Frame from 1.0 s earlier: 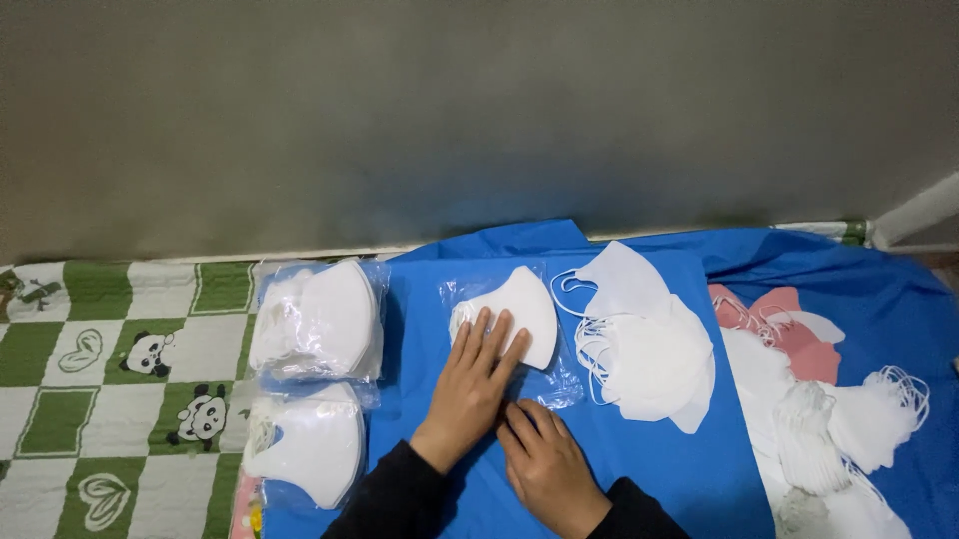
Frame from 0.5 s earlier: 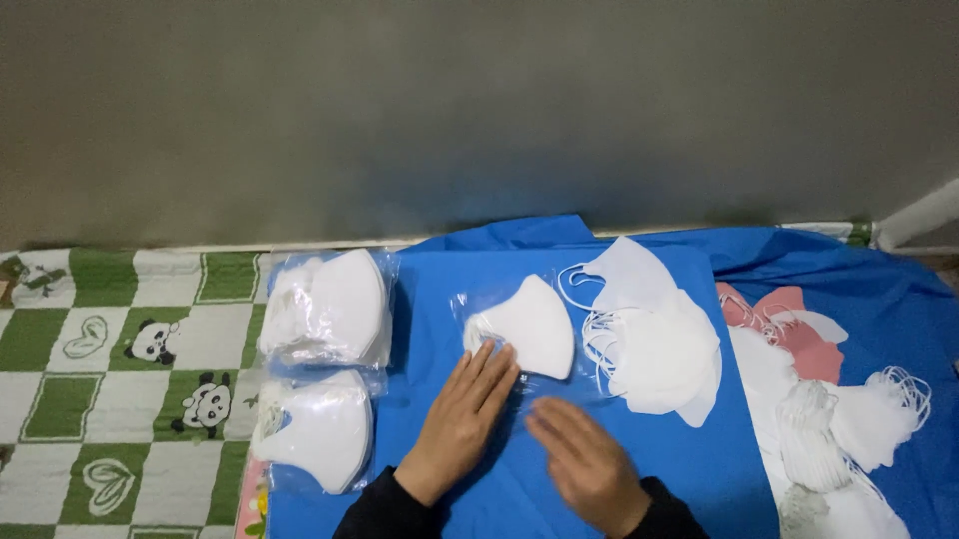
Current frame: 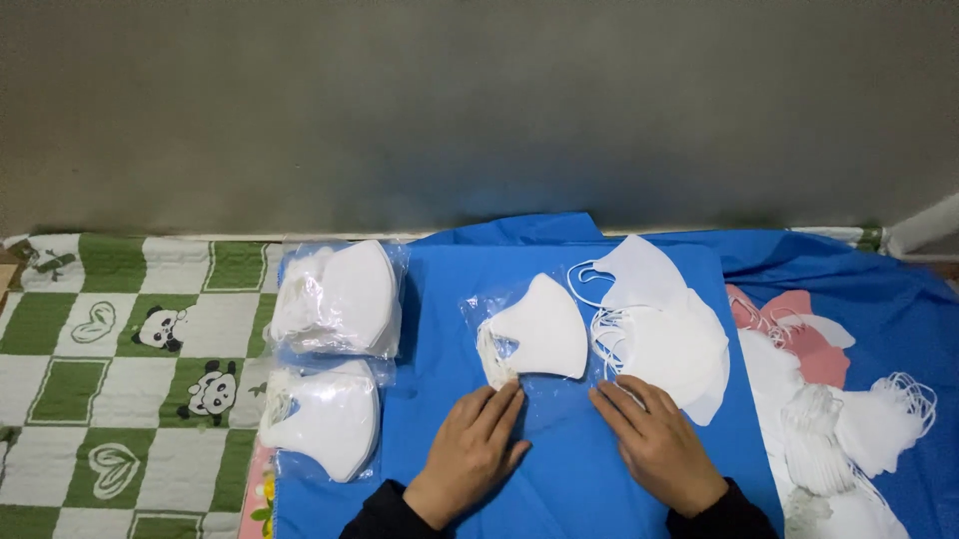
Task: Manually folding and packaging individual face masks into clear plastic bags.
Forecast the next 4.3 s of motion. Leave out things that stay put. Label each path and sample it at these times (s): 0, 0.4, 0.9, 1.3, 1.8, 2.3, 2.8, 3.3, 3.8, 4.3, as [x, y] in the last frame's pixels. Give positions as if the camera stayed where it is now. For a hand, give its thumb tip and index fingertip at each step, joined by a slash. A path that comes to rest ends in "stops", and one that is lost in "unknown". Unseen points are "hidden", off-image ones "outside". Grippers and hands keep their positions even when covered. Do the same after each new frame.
clear plastic bag of white masks: [536, 331] [538, 341] [545, 351] [544, 350] [543, 349] [551, 378] [568, 404] [579, 427] [528, 456] [495, 515]
left hand: [528, 444]/[520, 392] [499, 427]/[502, 409] [495, 415]/[492, 410] [491, 378]/[483, 391] [491, 376]/[480, 375] [497, 407]/[495, 382] [508, 422]/[506, 415] [438, 393]/[483, 391] [473, 447]/[485, 403] [456, 497]/[489, 453]
right hand: [620, 431]/[592, 392] [605, 420]/[592, 406] [590, 412]/[584, 404] [586, 388]/[591, 372] [583, 381]/[588, 383] [596, 411]/[599, 416] [617, 435]/[627, 434] [624, 456]/[629, 427] [600, 475]/[576, 463] [592, 463]/[565, 404]

